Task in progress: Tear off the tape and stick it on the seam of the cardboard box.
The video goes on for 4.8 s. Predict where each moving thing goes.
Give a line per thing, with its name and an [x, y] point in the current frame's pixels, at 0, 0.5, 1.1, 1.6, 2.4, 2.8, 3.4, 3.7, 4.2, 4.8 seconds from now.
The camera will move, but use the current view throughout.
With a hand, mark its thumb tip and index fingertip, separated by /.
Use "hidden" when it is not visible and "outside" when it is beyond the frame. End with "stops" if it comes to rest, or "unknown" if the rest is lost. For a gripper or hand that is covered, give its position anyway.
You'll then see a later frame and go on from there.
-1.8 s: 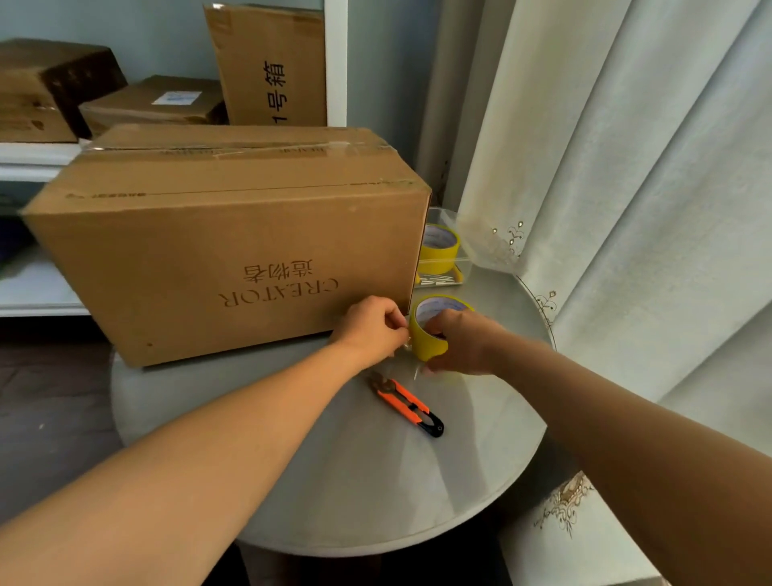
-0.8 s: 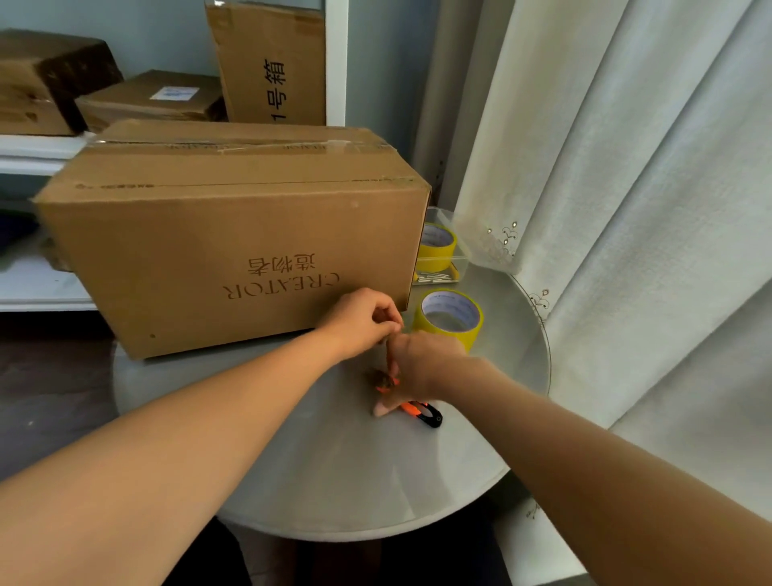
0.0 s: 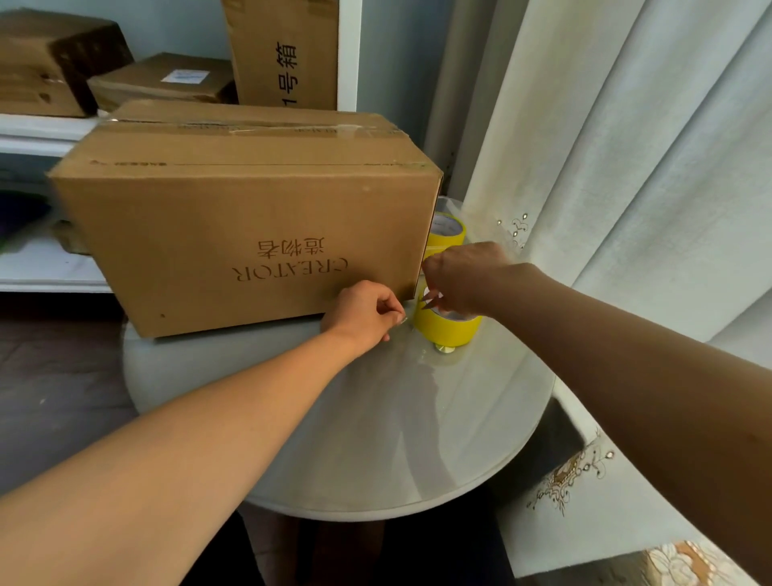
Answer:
orange and black thread snips: [429, 298] [412, 307] [405, 311] [425, 380] stops
piece of clear tape: hidden hidden hidden [397, 332] [373, 311] [359, 251] [223, 157] outside [60, 98] outside
left hand: [398, 313]/[402, 320] [399, 313]/[402, 318] [394, 312]/[396, 319] [394, 321]/[396, 323] [366, 308]/[370, 308] [355, 264]/[359, 260] [246, 177]/[250, 164] [17, 99]/[23, 81] [115, 146]/[132, 138] [19, 90]/[46, 98]
right hand: [432, 297]/[429, 274] [415, 284]/[403, 265] [406, 291]/[399, 271] [409, 380]/[417, 348] [417, 342]/[411, 290] [356, 260]/[372, 246] [249, 150]/[264, 150] [176, 38]/[179, 51] [115, 118]/[133, 120] [72, 70]/[93, 89]

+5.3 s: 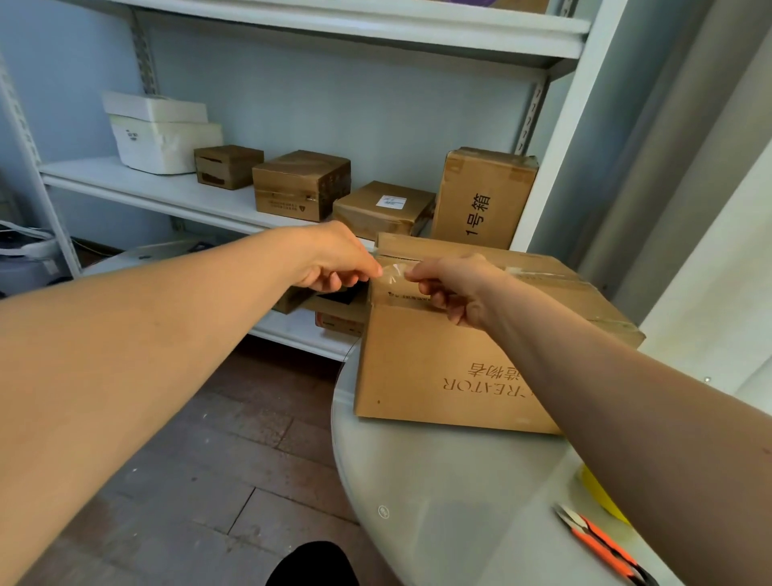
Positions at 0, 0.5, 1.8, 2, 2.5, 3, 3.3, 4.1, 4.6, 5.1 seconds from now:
large brown cardboard box: [482, 335] [482, 335] [482, 335] [482, 335] [482, 335] [482, 335] [490, 350] [470, 326] [459, 325] [469, 333]
piece of clear tape: [394, 273] [399, 298] [395, 307] [394, 307] [393, 311] [401, 328] [401, 328] hidden hidden hidden
left hand: [380, 276]/[377, 276] [374, 297]/[378, 293] [366, 304]/[402, 296] [372, 306]/[407, 299] [374, 308]/[406, 300] [373, 334]/[400, 297] [364, 341]/[416, 309] [415, 289]/[411, 294] [557, 329]/[529, 325] [617, 382]/[638, 341]
right hand: [402, 276]/[415, 283] [412, 299]/[426, 301] [415, 308]/[414, 309] [405, 305]/[413, 309] [413, 310]/[417, 310] [399, 309]/[407, 305] [423, 314]/[453, 306] [532, 316]/[521, 291] [596, 339]/[588, 341] [603, 483]/[584, 424]

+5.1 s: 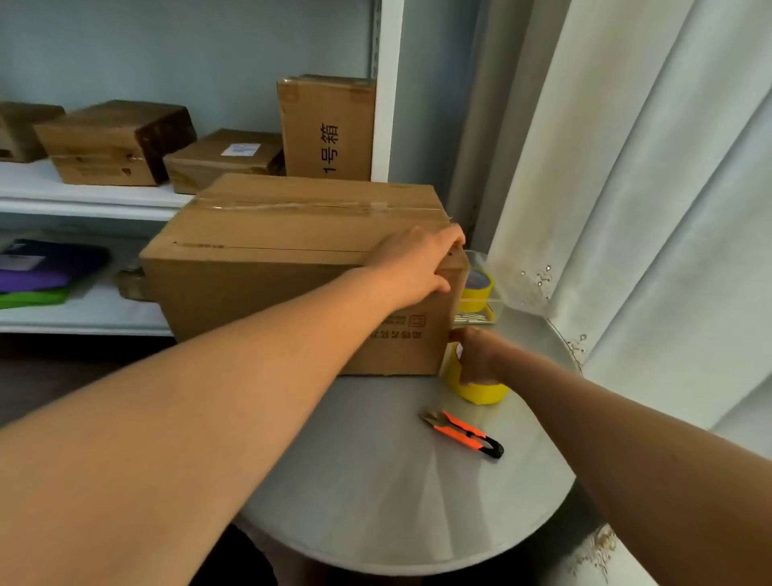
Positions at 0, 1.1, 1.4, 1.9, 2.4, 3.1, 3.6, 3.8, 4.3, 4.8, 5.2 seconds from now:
large brown cardboard box: [308, 268] [310, 285] stops
yellow tape roll: [478, 376] [491, 370] [486, 369] [489, 378] [494, 394] stops
orange and black thread snips: [463, 433] [463, 433] [463, 433] [463, 433] [482, 373] [452, 376] [456, 372] [462, 363] [454, 344] [454, 357] [448, 358]
left hand: [449, 282]/[462, 239] [453, 374]/[452, 379] [445, 369]/[443, 375] [442, 377]/[441, 378] [440, 373]/[440, 376] [441, 373]/[442, 376] [438, 372]/[443, 374] [444, 368]/[446, 370] [427, 380]/[432, 383] [452, 393]/[430, 380] [450, 378]/[439, 384]
right hand: [463, 378]/[446, 331] [468, 373]/[476, 337] [475, 392]/[470, 328] [438, 396]/[462, 366] [481, 390]/[488, 370] [450, 358]/[444, 339] [459, 366]/[450, 336] [463, 364]/[455, 327] [450, 356]/[444, 321] [443, 379]/[447, 342] [445, 385]/[448, 369]

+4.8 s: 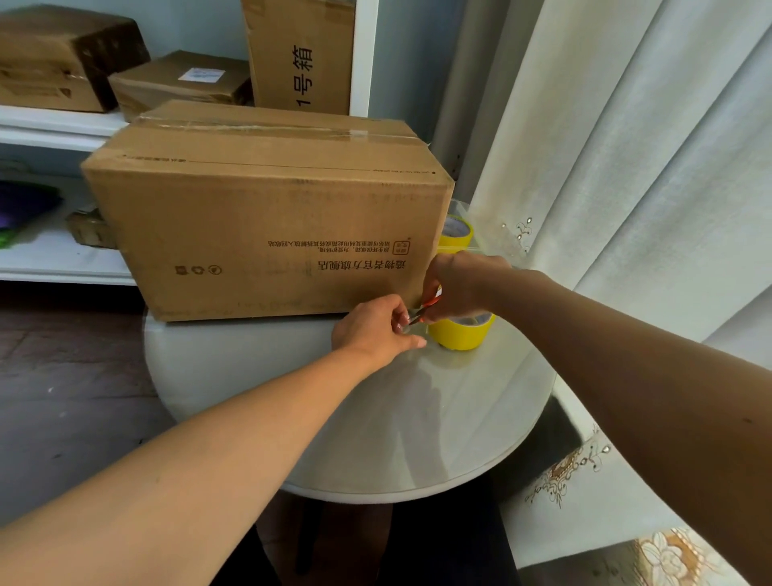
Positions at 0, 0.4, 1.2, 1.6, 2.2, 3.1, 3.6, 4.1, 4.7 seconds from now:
orange and black thread snips: [429, 302] [423, 302] [430, 381] [430, 381] [430, 381] [430, 381] [430, 381] [422, 383] [439, 298]
left hand: [425, 337]/[404, 324] [424, 322]/[413, 329] [401, 322]/[401, 324] [395, 320]/[397, 320] [395, 321]/[397, 321] [408, 328]/[404, 326] [405, 330]/[402, 336] [401, 321]/[397, 330] [406, 319]/[403, 327]
right hand: [417, 321]/[423, 286] [419, 326]/[422, 311] [425, 316]/[409, 310] [425, 317]/[406, 317] [420, 316]/[408, 319] [424, 314]/[409, 308] [426, 317]/[414, 283] [426, 384]/[417, 352] [440, 311]/[434, 281]

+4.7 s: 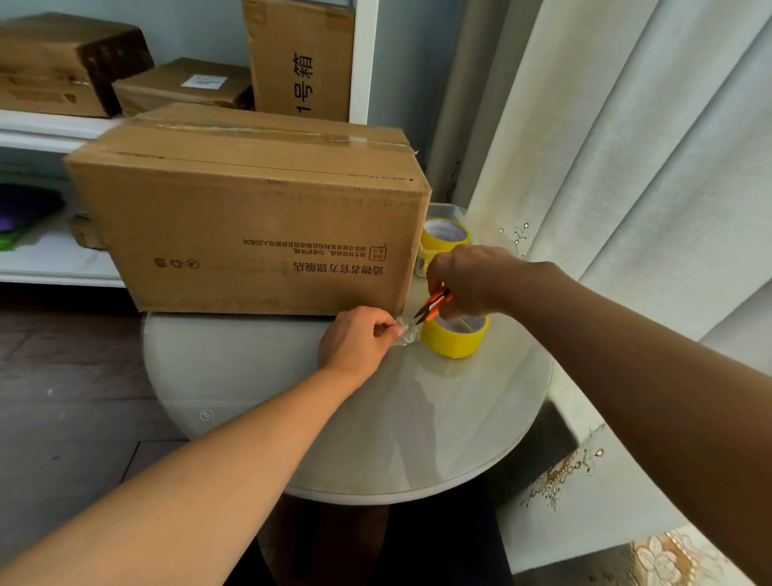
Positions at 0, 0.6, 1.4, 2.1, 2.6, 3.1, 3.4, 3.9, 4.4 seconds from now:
orange and black thread snips: [434, 302] [418, 314] [412, 315] [410, 311] [418, 330] [423, 333] [412, 310] [403, 328] [416, 333]
piece of clear tape: [408, 331] [405, 335] [399, 330] [396, 330] [392, 328] [396, 328] [394, 330] [390, 329] [380, 323]
left hand: [402, 322]/[399, 330] [402, 327]/[401, 328] [392, 331]/[395, 331] [389, 330]/[391, 330] [386, 327]/[389, 332] [390, 328]/[390, 332] [388, 335]/[392, 336] [389, 334]/[391, 333] [382, 327]/[384, 322]
right hand: [435, 314]/[429, 284] [414, 323]/[408, 289] [402, 317]/[400, 285] [406, 315]/[403, 281] [416, 331]/[437, 303] [428, 338]/[449, 328] [420, 311]/[413, 287] [403, 326]/[395, 294] [414, 343]/[404, 310]

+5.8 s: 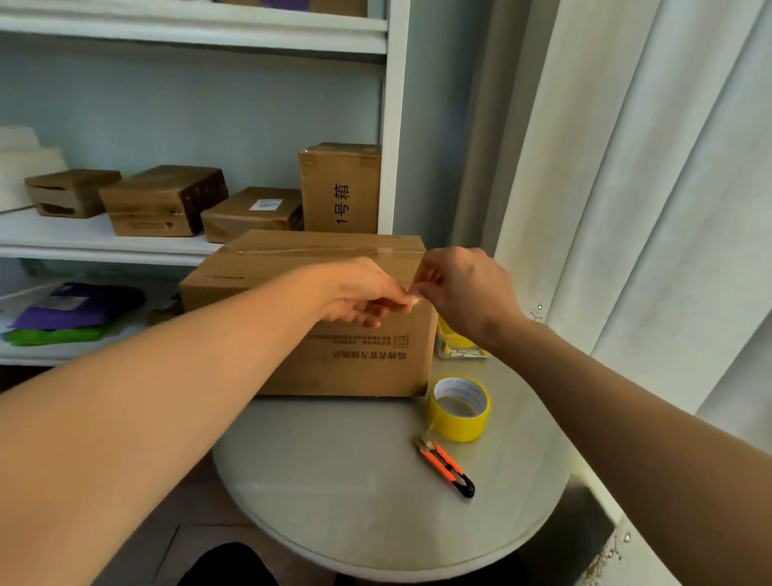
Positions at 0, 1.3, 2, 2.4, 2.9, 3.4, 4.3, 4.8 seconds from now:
orange and black thread snips: [445, 466] [445, 466] [445, 466] [445, 466] [445, 466] [445, 466] [476, 477] [438, 390]
piece of clear tape: [414, 300] [423, 277] [419, 289] stops
left hand: [416, 306]/[414, 308] [414, 278]/[416, 282] [408, 287]/[399, 284] [393, 288]/[410, 290] [393, 284]/[412, 285] [442, 294]/[437, 292] [426, 417]/[427, 416] [427, 417]/[422, 417]
right hand: [411, 279]/[413, 280] [427, 273]/[438, 279] [423, 284]/[433, 292] [432, 296]/[428, 300] [431, 282]/[428, 310] [433, 358]/[441, 371] [461, 476]/[464, 467] [438, 396]/[438, 378]

